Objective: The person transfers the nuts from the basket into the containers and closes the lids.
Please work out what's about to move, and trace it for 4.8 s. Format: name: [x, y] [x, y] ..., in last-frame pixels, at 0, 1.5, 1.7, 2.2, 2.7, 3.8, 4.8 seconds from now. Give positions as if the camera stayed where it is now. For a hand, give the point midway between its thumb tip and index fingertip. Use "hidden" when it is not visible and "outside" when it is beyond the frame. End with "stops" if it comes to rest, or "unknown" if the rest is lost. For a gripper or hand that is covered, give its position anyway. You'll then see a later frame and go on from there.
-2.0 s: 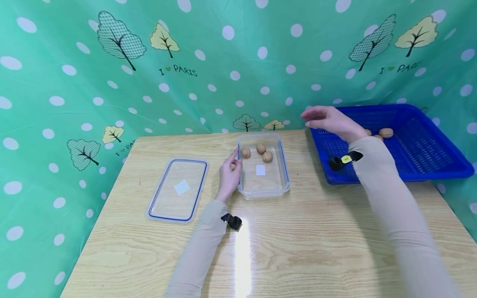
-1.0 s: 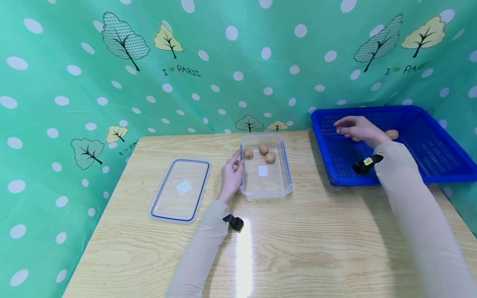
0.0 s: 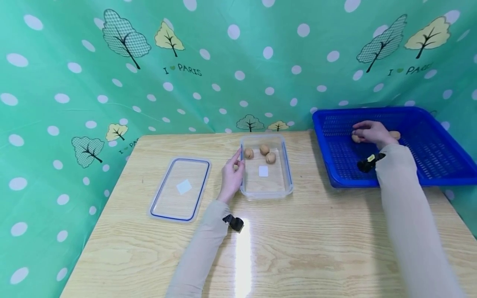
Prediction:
brown walnut: [357, 137] [339, 137] [336, 132] [330, 127] [322, 128] [283, 138] [259, 146]
right hand: [355, 128] [339, 135] [336, 130] [331, 124] [322, 125] [283, 136] [256, 145]

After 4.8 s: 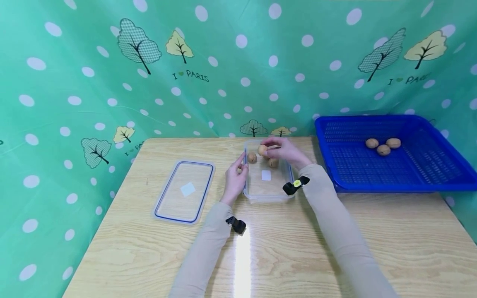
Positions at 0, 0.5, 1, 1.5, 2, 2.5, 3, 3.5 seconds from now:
right hand: [261, 148] [264, 147] [267, 146] [277, 145] [293, 140] [311, 139] [330, 139] [347, 135]

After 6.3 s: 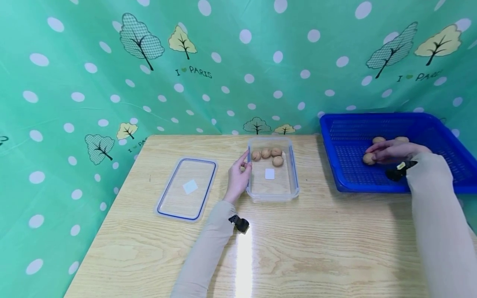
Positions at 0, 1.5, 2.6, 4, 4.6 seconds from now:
brown walnut: [369, 158] [355, 153] [332, 145] [267, 153] [267, 153]
right hand: [372, 157] [356, 152] [331, 143] [268, 150] [266, 151]

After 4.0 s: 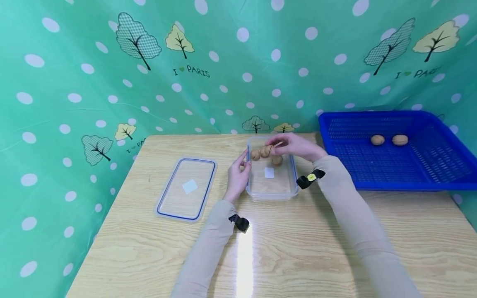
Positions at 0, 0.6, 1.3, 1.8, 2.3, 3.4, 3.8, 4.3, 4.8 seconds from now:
brown walnut: [266, 151] [266, 152] [262, 163] stops
right hand: [267, 149] [265, 149] [270, 150] [283, 147] [306, 137] [351, 131] [362, 129] [367, 131] [372, 132]

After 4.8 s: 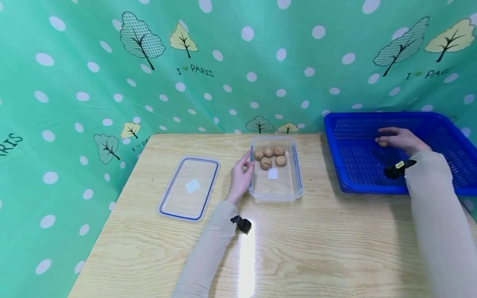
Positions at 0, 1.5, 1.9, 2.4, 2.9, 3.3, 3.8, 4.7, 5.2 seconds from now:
brown walnut: [382, 142] [363, 146] [358, 141] [355, 138] [342, 138] [324, 140] [296, 142] [275, 159] [275, 159]
right hand: [380, 133] [362, 143] [358, 137] [355, 134] [342, 133] [323, 136] [296, 139] [277, 147] [288, 142]

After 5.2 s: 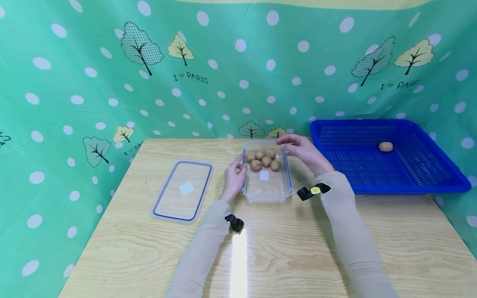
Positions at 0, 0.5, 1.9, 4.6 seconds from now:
right hand: [278, 144] [296, 140] [351, 140] unknown

